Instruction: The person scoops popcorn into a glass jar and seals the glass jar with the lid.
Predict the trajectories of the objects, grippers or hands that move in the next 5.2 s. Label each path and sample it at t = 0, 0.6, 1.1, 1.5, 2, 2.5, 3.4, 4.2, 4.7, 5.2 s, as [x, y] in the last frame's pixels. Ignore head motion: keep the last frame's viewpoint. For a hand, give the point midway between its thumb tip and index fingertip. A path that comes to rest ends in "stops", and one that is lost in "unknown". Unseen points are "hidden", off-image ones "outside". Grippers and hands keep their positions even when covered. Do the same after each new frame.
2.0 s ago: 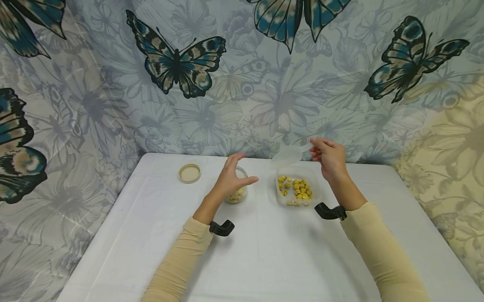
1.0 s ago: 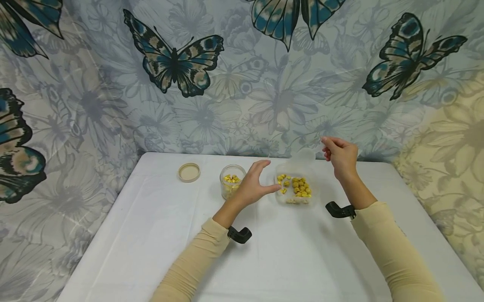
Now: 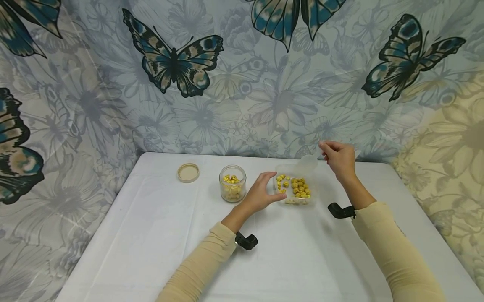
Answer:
translucent plastic scoop: [307, 165] [307, 166] [308, 171] [309, 178] [306, 184] [301, 184] [301, 185] [303, 183] stops
right hand: [327, 143] [323, 145] [318, 154] [320, 156] [328, 168] [322, 173] [322, 173] [327, 175] [327, 175] [325, 172]

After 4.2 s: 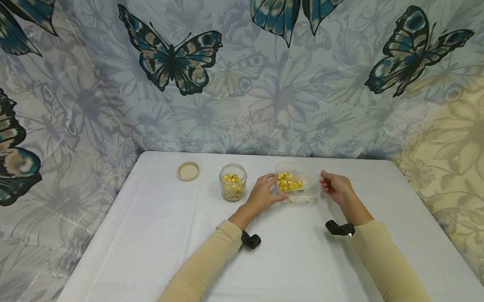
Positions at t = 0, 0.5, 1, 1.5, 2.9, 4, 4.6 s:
translucent plastic scoop: [304, 181] [304, 181] [303, 178] [304, 180] [306, 178] [306, 172] [302, 164]
left hand: [290, 184] [290, 185] [290, 185] [290, 185] [290, 185] [287, 176] [280, 166]
right hand: [328, 174] [329, 173] [327, 170] [329, 172] [335, 170] [335, 160] [331, 153]

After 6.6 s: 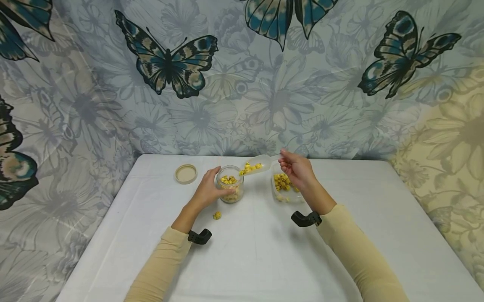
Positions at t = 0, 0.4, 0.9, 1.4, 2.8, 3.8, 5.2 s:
translucent plastic scoop: [259, 164] [256, 161] [254, 159] [256, 160] [268, 160] [290, 167] [296, 181]
right hand: [288, 151] [281, 145] [278, 139] [282, 139] [297, 144] [319, 156] [327, 172]

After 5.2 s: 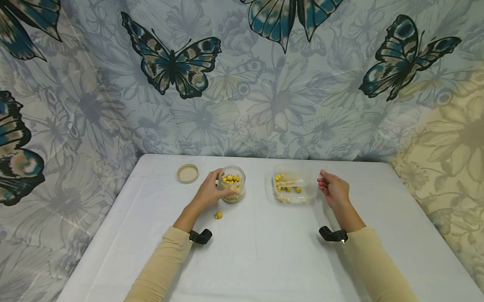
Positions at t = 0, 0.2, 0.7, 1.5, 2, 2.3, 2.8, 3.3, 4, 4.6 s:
right hand: [328, 173] [327, 172] [328, 174] [341, 172] [331, 164] [318, 165] [303, 157] [286, 160] [264, 167] [248, 177]

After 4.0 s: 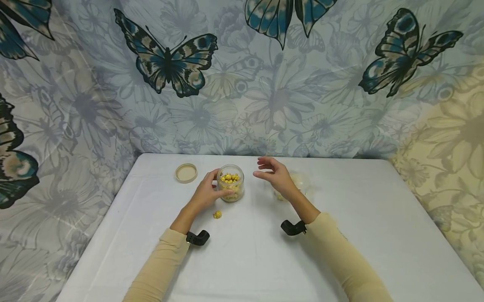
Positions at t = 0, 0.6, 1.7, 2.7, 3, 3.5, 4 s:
left hand: [233, 179] [233, 180] [231, 181] [223, 179] [216, 175] [206, 170] [195, 167]
right hand: [262, 165] [247, 176] [237, 178] stops

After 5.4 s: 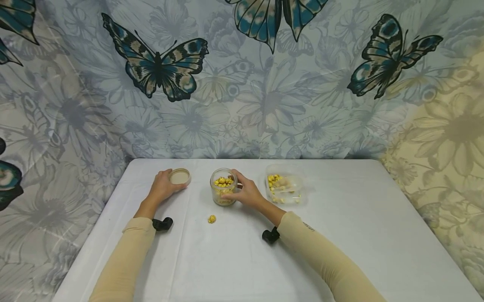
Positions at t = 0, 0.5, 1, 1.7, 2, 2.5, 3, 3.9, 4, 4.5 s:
round beige jar lid: [180, 177] [185, 176] [189, 177] [195, 180] [197, 180] [202, 172] [219, 174] [226, 177] stops
left hand: [183, 177] [191, 176] [195, 177] [201, 180] [203, 180] [211, 170] [229, 171] [237, 176] stops

